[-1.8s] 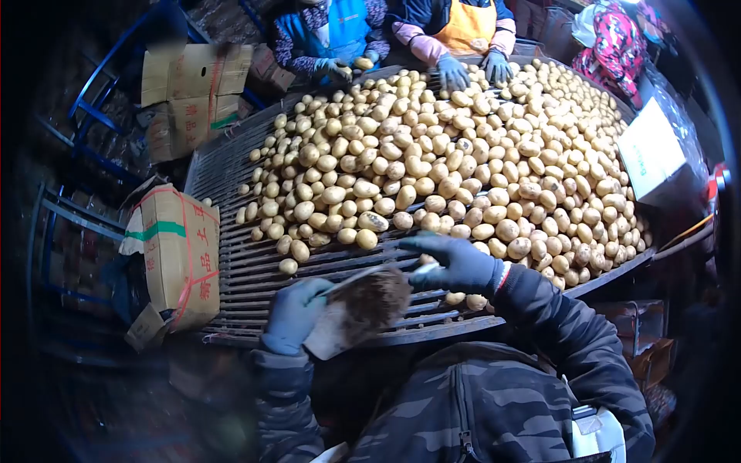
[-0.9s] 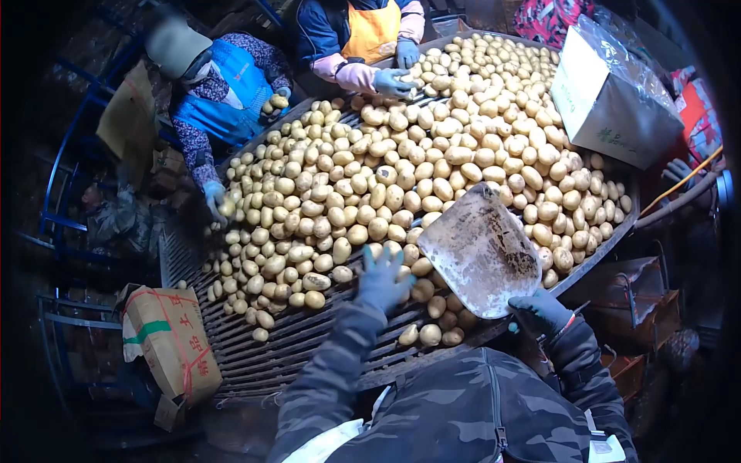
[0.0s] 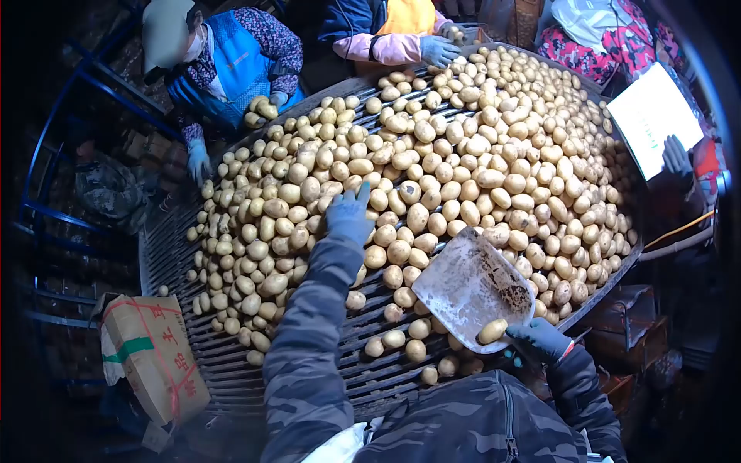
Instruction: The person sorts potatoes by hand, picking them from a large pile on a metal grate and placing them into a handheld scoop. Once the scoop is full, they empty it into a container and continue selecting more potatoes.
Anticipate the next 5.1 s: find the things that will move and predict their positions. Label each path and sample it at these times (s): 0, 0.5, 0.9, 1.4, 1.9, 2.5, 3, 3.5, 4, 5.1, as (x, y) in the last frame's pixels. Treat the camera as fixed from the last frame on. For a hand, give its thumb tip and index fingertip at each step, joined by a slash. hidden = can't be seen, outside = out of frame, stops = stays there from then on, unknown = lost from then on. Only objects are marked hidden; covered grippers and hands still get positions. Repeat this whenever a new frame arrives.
long yellow potato: (492, 331) (443, 287) (449, 297) (447, 293) (450, 294) (463, 301) (464, 300) (466, 300) (463, 298) hidden
small round potato: hidden (471, 262) (472, 324) (471, 298) (470, 294) (479, 308) (486, 303) (486, 304) (485, 304) hidden
round tan potato: hidden hidden (461, 274) (492, 294) (490, 291) (499, 312) (504, 297) (506, 299) (502, 304) hidden
left hand: (367, 219)/(366, 195) (369, 218)/(357, 193) (403, 245)/(397, 218) (382, 190)/(366, 175) (397, 183)/(386, 164) (409, 181)/(402, 167) (416, 182)/(423, 165) (446, 225)/(442, 200) (393, 160)/(392, 151) (542, 367)/(553, 333)
right hand: (510, 333)/(507, 342) (509, 332)/(504, 337) (509, 331)/(505, 335) (507, 327)/(503, 332) (508, 323)/(502, 337) (510, 322)/(504, 334) (508, 325)/(505, 337) (511, 323)/(506, 336) (509, 324)/(504, 336) (552, 345)/(534, 327)

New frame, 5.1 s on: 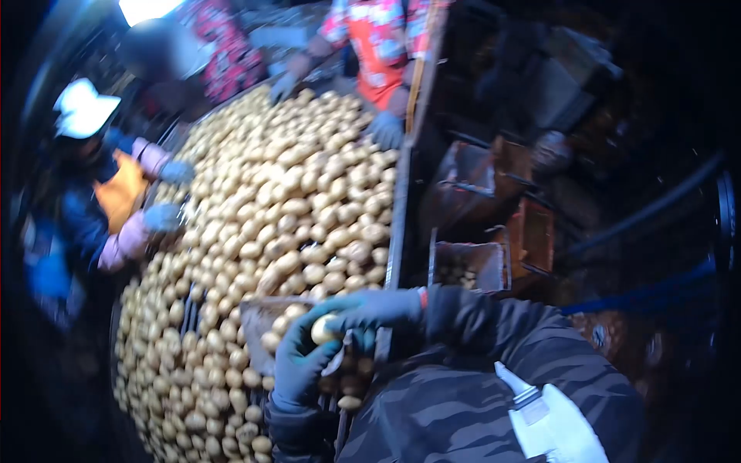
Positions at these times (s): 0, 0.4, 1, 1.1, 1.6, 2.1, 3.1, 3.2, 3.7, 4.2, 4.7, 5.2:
metal scoop: (276, 332) (276, 332) (276, 332) (276, 332) (282, 341) (285, 338) (289, 342) (288, 341) (296, 345) (298, 345) (307, 370) (312, 363)
long yellow potato: hidden hidden (289, 352) (289, 352) (286, 360) (288, 358) (293, 361) (291, 360) (301, 364) (301, 365) (314, 391) (318, 384)
small round potato: hidden hidden hidden (301, 350) (297, 362) (295, 365) (300, 364) (298, 363) (309, 366) (311, 370) (323, 395) (331, 386)
round tan potato: hidden hidden (312, 328) (312, 328) (314, 335) (320, 341) (325, 342) (324, 340) (331, 342) (332, 343) (340, 364) (347, 359)
blemished brownish potato: hidden hidden (269, 342) (269, 342) (266, 351) (269, 346) (274, 351) (273, 351) (282, 354) (283, 354) (294, 384) (298, 375)
round pale potato: hidden hidden (279, 325) (279, 325) (279, 333) (287, 330) (292, 332) (290, 330) (296, 333) (298, 334) (304, 362) (310, 353)
round pale potato: hidden hidden (295, 313) (295, 313) (297, 319) (310, 320) (313, 323) (312, 322) (318, 322) (319, 324) (323, 347) (332, 341)
yellow potato: (325, 330) (467, 232) hidden hidden hidden hidden hidden hidden hidden hidden hidden hidden
left hand: (339, 344)/(326, 312) (365, 308)/(354, 283) (363, 326)/(348, 306) (348, 347)/(334, 328) (210, 375)/(195, 369) (213, 372)/(205, 366) (204, 384)/(184, 378) (235, 390)/(212, 382) (254, 424)/(245, 420) (278, 425)/(264, 419) (239, 402)/(221, 393) (258, 420)/(240, 406)
right hand: (330, 322)/(317, 320) (469, 222)/(460, 230) (366, 273)/(362, 280) (354, 297)/(356, 304) (347, 346)/(345, 346) (338, 343)/(346, 349) (342, 343)/(350, 349) (340, 341)/(348, 347) (348, 340)/(353, 345) (346, 342)/(353, 347) (355, 362)/(350, 363) (362, 356)/(363, 358)

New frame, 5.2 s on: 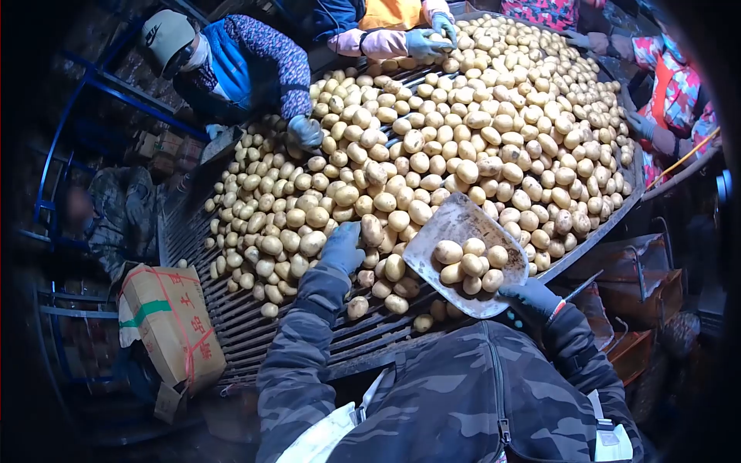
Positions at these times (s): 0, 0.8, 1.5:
metal scoop: (467, 255) (470, 252) (598, 225)
long yellow potato: (453, 273) (457, 269) (580, 235)
small round potato: (471, 285) (473, 283) (588, 257)
round tan potato: (492, 280) (494, 280) (605, 265)
blemished brownish potato: (448, 251) (455, 246) (586, 209)
round pale potato: (474, 247) (480, 246) (607, 221)
round pale potato: (498, 256) (502, 257) (619, 244)
oval pale potato: hidden (480, 225) (606, 197)
large oval potato: hidden (373, 222) (519, 247)
left hand: (361, 249)/(360, 226) (362, 224)/(379, 208) (521, 265)/(523, 240)
right hand: (504, 291)/(497, 292) (504, 293)/(496, 291) (609, 282)/(600, 296)

